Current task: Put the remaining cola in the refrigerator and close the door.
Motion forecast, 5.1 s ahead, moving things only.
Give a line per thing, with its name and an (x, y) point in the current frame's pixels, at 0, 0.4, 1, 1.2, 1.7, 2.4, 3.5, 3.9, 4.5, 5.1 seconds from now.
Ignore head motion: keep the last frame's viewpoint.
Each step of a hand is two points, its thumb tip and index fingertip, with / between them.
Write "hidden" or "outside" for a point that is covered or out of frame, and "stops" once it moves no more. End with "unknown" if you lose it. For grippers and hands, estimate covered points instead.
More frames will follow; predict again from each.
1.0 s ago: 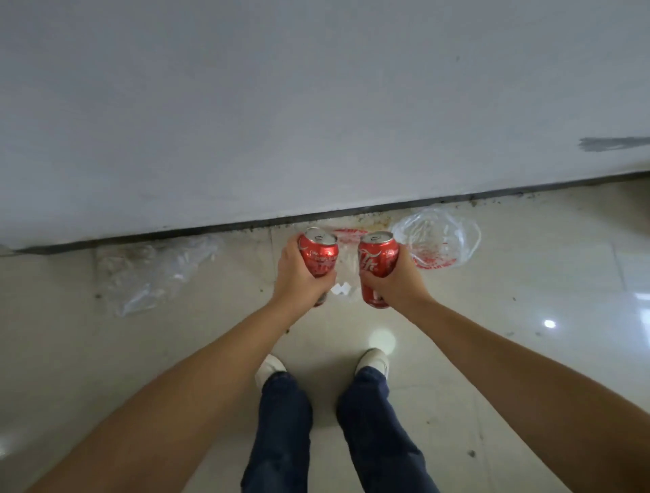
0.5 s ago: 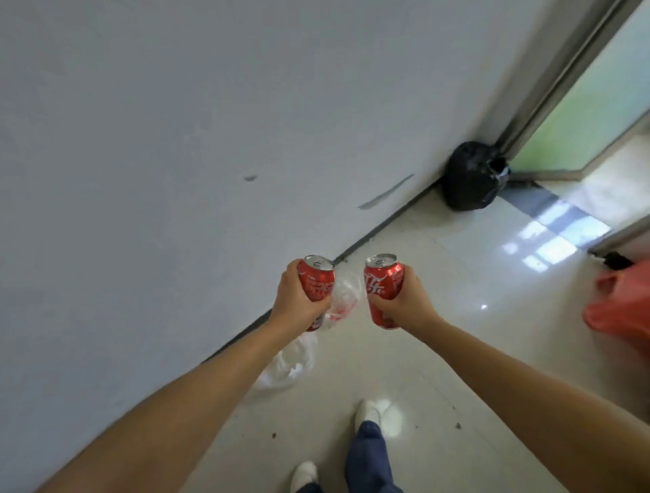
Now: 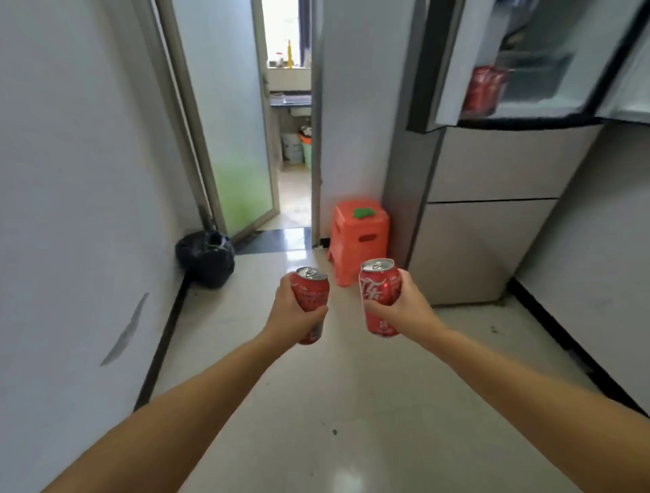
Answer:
red Coca-Cola can: (310, 303) (549, 234) outside outside outside outside hidden hidden outside outside
red Coca-Cola can: (380, 297) (627, 248) outside outside outside outside hidden hidden hidden hidden
refrigerator door with paper sheets: (457, 61) (457, 61) (457, 61) (457, 61) (457, 61) (457, 61) (457, 61) outside (545, 9) (513, 5)
left hand: (326, 310)/(305, 276) (570, 239)/(543, 207) outside outside outside outside (539, 52)/(535, 54) (491, 35)/(480, 18) (573, 41)/(588, 29) (571, 46)/(583, 11)
right hand: (363, 305)/(383, 275) (606, 249)/(625, 228) outside outside outside outside (529, 76)/(514, 77) (499, 83)/(493, 89) (568, 79)/(558, 78) (547, 81)/(563, 58)

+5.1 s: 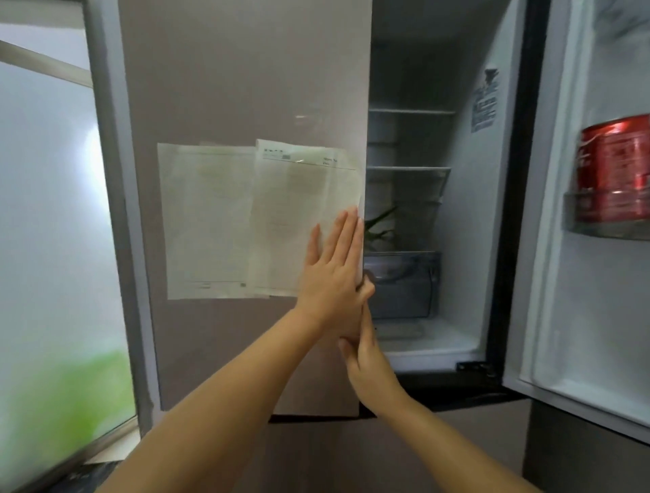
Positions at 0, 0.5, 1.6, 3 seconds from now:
refrigerator door with paper sheets: (252, 203) (242, 207) (391, 205) (391, 205)
refrigerator door with paper sheets: (589, 208) (589, 208) outside (471, 219)
left hand: (367, 274)/(355, 219) (364, 266)/(353, 219) outside (383, 273)/(399, 246)
right hand: (338, 339)/(363, 293) (341, 329)/(355, 285) outside (391, 320)/(404, 285)

